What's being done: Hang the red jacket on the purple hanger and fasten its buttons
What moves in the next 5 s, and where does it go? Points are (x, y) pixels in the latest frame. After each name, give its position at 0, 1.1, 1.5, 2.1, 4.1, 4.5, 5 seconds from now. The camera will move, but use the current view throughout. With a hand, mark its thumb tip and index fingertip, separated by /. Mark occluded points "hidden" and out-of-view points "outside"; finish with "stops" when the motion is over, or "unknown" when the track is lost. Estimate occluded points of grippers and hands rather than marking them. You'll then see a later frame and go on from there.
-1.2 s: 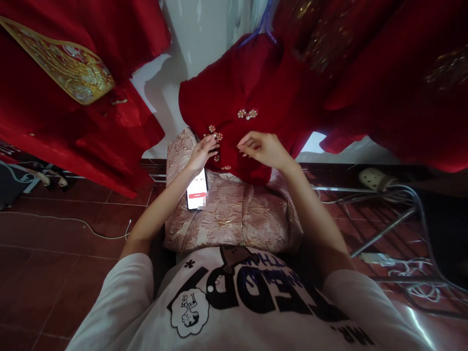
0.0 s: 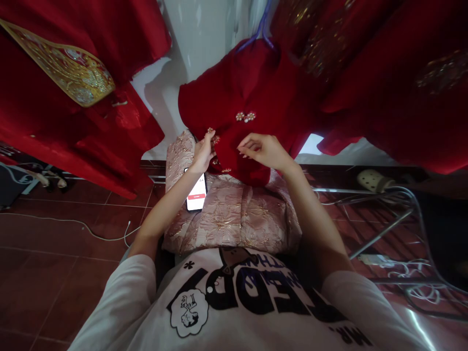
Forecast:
red jacket with jeweled buttons: (240, 115) (249, 114) (248, 112) (254, 92) (193, 147) stops
pink brocade dress: (231, 210) (231, 210) (231, 210) (231, 210) (236, 191) stops
left hand: (213, 127)/(215, 136) (228, 103)/(231, 94) (231, 108)/(224, 110) (221, 82)/(224, 77) (198, 133)/(192, 126) (237, 128)/(243, 127) (238, 131)/(246, 127)
right hand: (236, 150)/(240, 150) (260, 106)/(259, 99) (240, 74)/(253, 66) (283, 98)/(299, 96) (313, 127)/(316, 122) (338, 102)/(337, 98) (353, 112)/(351, 107)

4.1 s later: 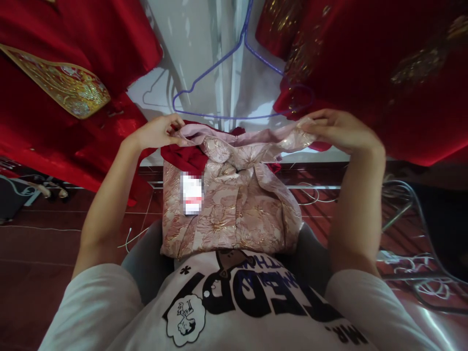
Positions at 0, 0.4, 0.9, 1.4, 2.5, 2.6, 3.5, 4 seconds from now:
red jacket with jeweled buttons: (187, 156) (187, 156) (187, 156) (187, 156) (187, 156) (187, 156) (187, 156) (177, 144)
left hand: (190, 139)/(185, 133) (228, 133)/(234, 131) (229, 135)/(237, 131) (226, 137)/(237, 131) (183, 109)/(183, 117) (178, 112)/(178, 120) (191, 117)/(180, 104) (174, 104)/(165, 115)
right hand: (301, 128)/(303, 123) (322, 103)/(321, 99) (339, 111)/(337, 106) (339, 105)/(337, 98) (296, 81)/(293, 84) stops

